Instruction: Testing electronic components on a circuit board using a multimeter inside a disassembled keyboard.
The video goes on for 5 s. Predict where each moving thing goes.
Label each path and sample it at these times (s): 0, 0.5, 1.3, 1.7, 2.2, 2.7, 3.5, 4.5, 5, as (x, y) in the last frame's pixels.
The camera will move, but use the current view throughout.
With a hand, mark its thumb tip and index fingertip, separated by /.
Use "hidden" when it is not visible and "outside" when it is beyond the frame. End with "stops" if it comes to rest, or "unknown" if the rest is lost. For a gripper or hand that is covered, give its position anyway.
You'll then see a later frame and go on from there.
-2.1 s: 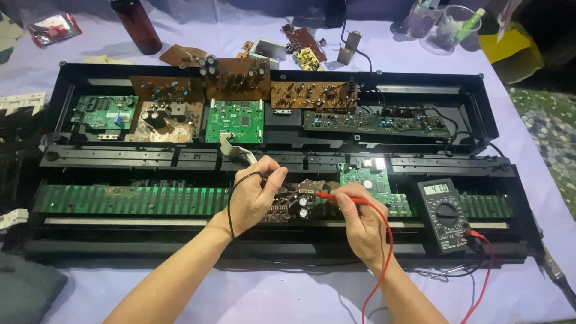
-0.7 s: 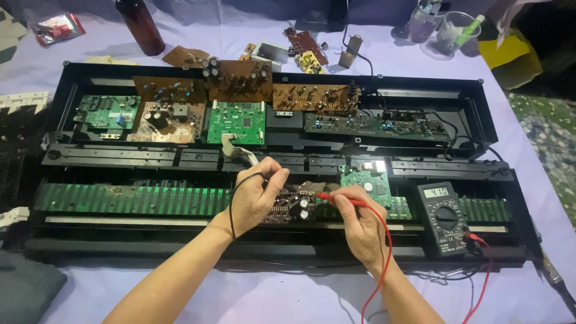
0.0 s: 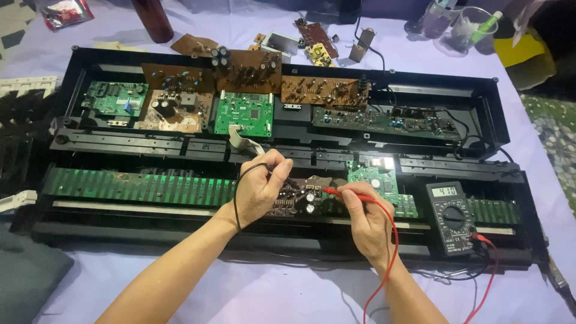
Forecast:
left hand: (289, 160)/(285, 175) (282, 157)/(276, 175) (280, 157)/(274, 179) (286, 163)/(279, 184) (275, 156)/(273, 176) (276, 156)/(273, 175) (292, 169)/(282, 186) (277, 157)/(271, 179) (285, 164)/(280, 182)

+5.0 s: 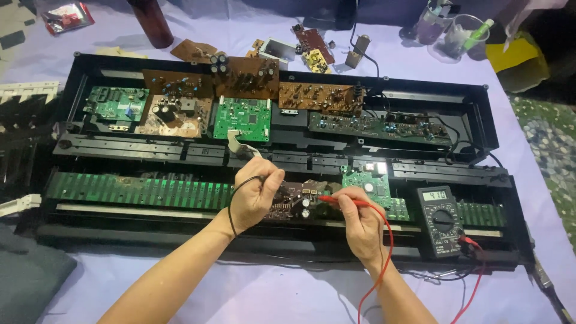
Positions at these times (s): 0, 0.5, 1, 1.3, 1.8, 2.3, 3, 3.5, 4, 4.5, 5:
left hand: (281, 169)/(277, 185) (283, 167)/(277, 184) (286, 168)/(280, 182) (286, 167)/(280, 182) (281, 166)/(277, 183) (282, 166)/(277, 184) (282, 166)/(276, 184) (272, 161)/(268, 183) (278, 165)/(271, 187) (288, 172)/(279, 191) (283, 172)/(273, 193)

